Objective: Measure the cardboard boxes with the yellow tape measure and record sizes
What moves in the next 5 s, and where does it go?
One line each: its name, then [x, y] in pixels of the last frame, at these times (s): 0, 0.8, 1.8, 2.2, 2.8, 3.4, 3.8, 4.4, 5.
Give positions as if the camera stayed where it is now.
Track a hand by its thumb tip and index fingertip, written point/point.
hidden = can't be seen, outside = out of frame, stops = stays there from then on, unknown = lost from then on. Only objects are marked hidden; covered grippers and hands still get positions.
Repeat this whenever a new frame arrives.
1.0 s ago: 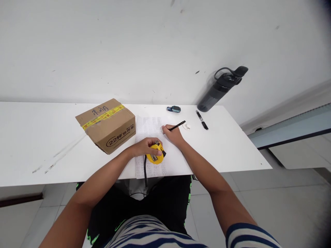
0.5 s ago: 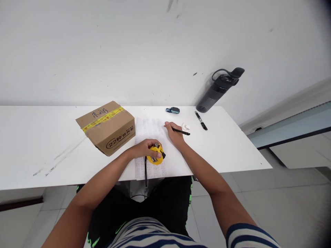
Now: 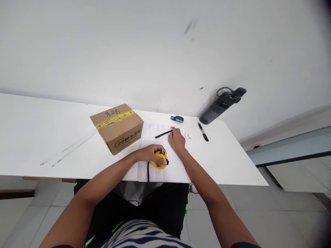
cardboard box with yellow tape: [118, 128] [118, 128] [121, 138] [119, 140] [118, 143] [119, 142] [118, 148] [118, 144] [119, 140]
yellow tape measure: [159, 159] [125, 127] [153, 133] [134, 124] [122, 128] [124, 127] [107, 116] [113, 109] [131, 155]
slim black pen: [164, 134] [153, 162] stops
left hand: [166, 165]/[164, 157] [85, 139]/[88, 122] [97, 132]/[100, 122] [98, 132]/[99, 122] [96, 133]/[98, 123] [96, 132]/[98, 122] [98, 132]/[91, 122] [105, 119]/[113, 114] [107, 119]/[114, 118]
right hand: [171, 133]/[170, 127] [112, 137]/[119, 127] [150, 142]/[157, 136] [129, 132]/[139, 127] [119, 138]/[129, 129] [121, 138]/[129, 128] [99, 119]/[111, 114] [108, 114]/[116, 100] [124, 164]/[135, 144]

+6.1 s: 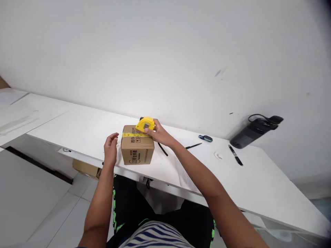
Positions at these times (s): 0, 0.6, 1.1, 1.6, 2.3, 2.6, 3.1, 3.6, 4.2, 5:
cardboard box with yellow tape: [138, 145] [140, 146] [141, 145] [139, 143] [143, 129] stops
yellow tape measure: [146, 125] [149, 132] [153, 132] [153, 120] [205, 145] [191, 143] [180, 146] [182, 149] stops
slim black pen: [193, 146] [193, 146] [193, 146] [193, 146] [193, 146] [193, 146] [216, 150] [208, 150] stops
left hand: [116, 138]/[117, 134] [130, 141]/[126, 130] [130, 140]/[127, 130] [129, 139]/[126, 130] [196, 148]/[188, 138] [192, 131]/[191, 139] [186, 140]/[183, 146] [187, 143]/[184, 147] stops
right hand: [145, 129]/[147, 122] [148, 139]/[149, 130] [155, 139]/[156, 132] [153, 127]/[156, 119] [208, 152]/[203, 148] [205, 144]/[200, 143] [206, 139]/[202, 144] [196, 145]/[199, 153] stops

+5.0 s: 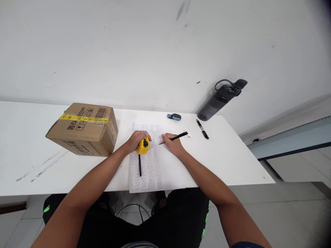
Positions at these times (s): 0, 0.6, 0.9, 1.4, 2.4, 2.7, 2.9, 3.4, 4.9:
cardboard box with yellow tape: [84, 130] [84, 130] [84, 130] [84, 130] [84, 130] [96, 142] [95, 143] [96, 139] [96, 136]
yellow tape measure: [143, 145] [144, 146] [144, 146] [143, 147] [96, 161] [54, 115] [54, 116] [84, 122] [118, 126]
slim black pen: [174, 138] [175, 137] [176, 137] [175, 139] [153, 141] stops
left hand: [149, 135]/[150, 142] [150, 136]/[151, 142] [150, 136]/[150, 142] [150, 138]/[149, 143] [15, 158]/[83, 132] [43, 131]/[29, 120] [51, 136]/[48, 120] [55, 135]/[61, 120] [57, 134]/[62, 118]
right hand: [162, 135]/[165, 143] [163, 134]/[165, 143] [165, 133]/[167, 142] [164, 134]/[164, 142] [81, 200]/[90, 137] [45, 128]/[69, 117] [51, 125]/[67, 116] [82, 134]/[93, 122] [115, 137]/[121, 126]

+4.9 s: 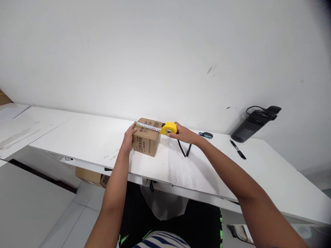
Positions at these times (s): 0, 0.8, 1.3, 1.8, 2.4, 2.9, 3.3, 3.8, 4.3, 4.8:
cardboard box with yellow tape: [146, 137] [152, 141] [151, 141] [151, 144] [149, 140] [147, 143] [132, 150] [136, 151] [132, 147] [132, 145]
yellow tape measure: [169, 129] [147, 116] [151, 115] [147, 118] [161, 140] [140, 116] [117, 125] [112, 137] [152, 135] [156, 134]
left hand: [136, 129]/[136, 122] [136, 129]/[135, 127] [141, 122]/[144, 118] [143, 123]/[144, 124] [143, 124]/[146, 122] [133, 127]/[136, 125] [112, 148]/[107, 141] [123, 149]/[114, 139] [123, 147]/[116, 139] [123, 145]/[115, 136]
right hand: [168, 134]/[169, 129] [146, 116]/[147, 118] [147, 116]/[153, 115] [143, 122]/[150, 120] [156, 145]/[162, 139] [138, 120]/[142, 118] [117, 127]/[123, 128] [111, 142]/[118, 139] [151, 142]/[151, 135] [155, 141]/[154, 133]

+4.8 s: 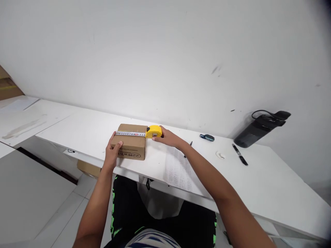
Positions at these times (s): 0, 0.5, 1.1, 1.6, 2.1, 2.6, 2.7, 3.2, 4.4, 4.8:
cardboard box with yellow tape: [130, 142] [143, 144] [156, 141] [155, 134] [152, 129] stops
yellow tape measure: [154, 132] [153, 131] [158, 127] [193, 119] [212, 135] [187, 140] [186, 141] [183, 150] [187, 155] [186, 155]
slim black pen: [190, 145] [190, 145] [190, 145] [190, 145] [190, 145] [190, 145] [190, 145] [187, 142] [207, 150] [209, 149]
left hand: [121, 141]/[114, 132] [135, 141]/[129, 131] [150, 137]/[141, 129] [150, 132]/[143, 124] [147, 129]/[137, 121] [192, 141]/[186, 132] [188, 138]/[184, 133] [188, 141]/[186, 143] [192, 149]/[193, 151] [193, 145]/[189, 151]
right hand: [153, 138]/[152, 131] [151, 137]/[154, 130] [156, 132]/[159, 126] [190, 122]/[194, 116] [218, 131]/[206, 136] [197, 137]/[183, 139] [199, 135]/[182, 142] [197, 144]/[191, 141] [197, 145]/[195, 152] [198, 145]/[196, 152]

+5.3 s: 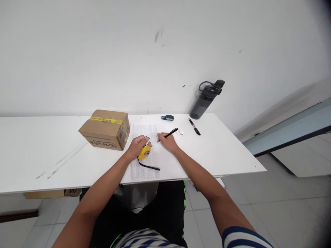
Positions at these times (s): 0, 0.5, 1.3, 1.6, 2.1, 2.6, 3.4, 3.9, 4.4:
cardboard box with yellow tape: [105, 130] [105, 130] [105, 130] [105, 130] [105, 130] [105, 130] [105, 130] [114, 143] [111, 137]
yellow tape measure: [145, 151] [144, 153] [144, 153] [144, 153] [144, 153] [145, 153] [119, 155] [81, 127] [127, 130]
slim black pen: [168, 135] [167, 136] [168, 135] [168, 135] [168, 135] [158, 135] [155, 139] [153, 142] [153, 142]
left hand: [150, 138]/[146, 144] [149, 138]/[146, 145] [148, 139]/[145, 145] [148, 139]/[145, 145] [149, 140]/[146, 146] [149, 140]/[146, 146] [94, 152]/[102, 140] [82, 138]/[77, 132] [81, 136]/[85, 127]
right hand: [158, 134]/[158, 142] [158, 135]/[158, 142] [159, 134]/[159, 142] [160, 133]/[160, 141] [159, 132]/[159, 141] [166, 134]/[163, 129] [113, 157]/[123, 137] [79, 129]/[75, 122] [126, 133]/[119, 124]

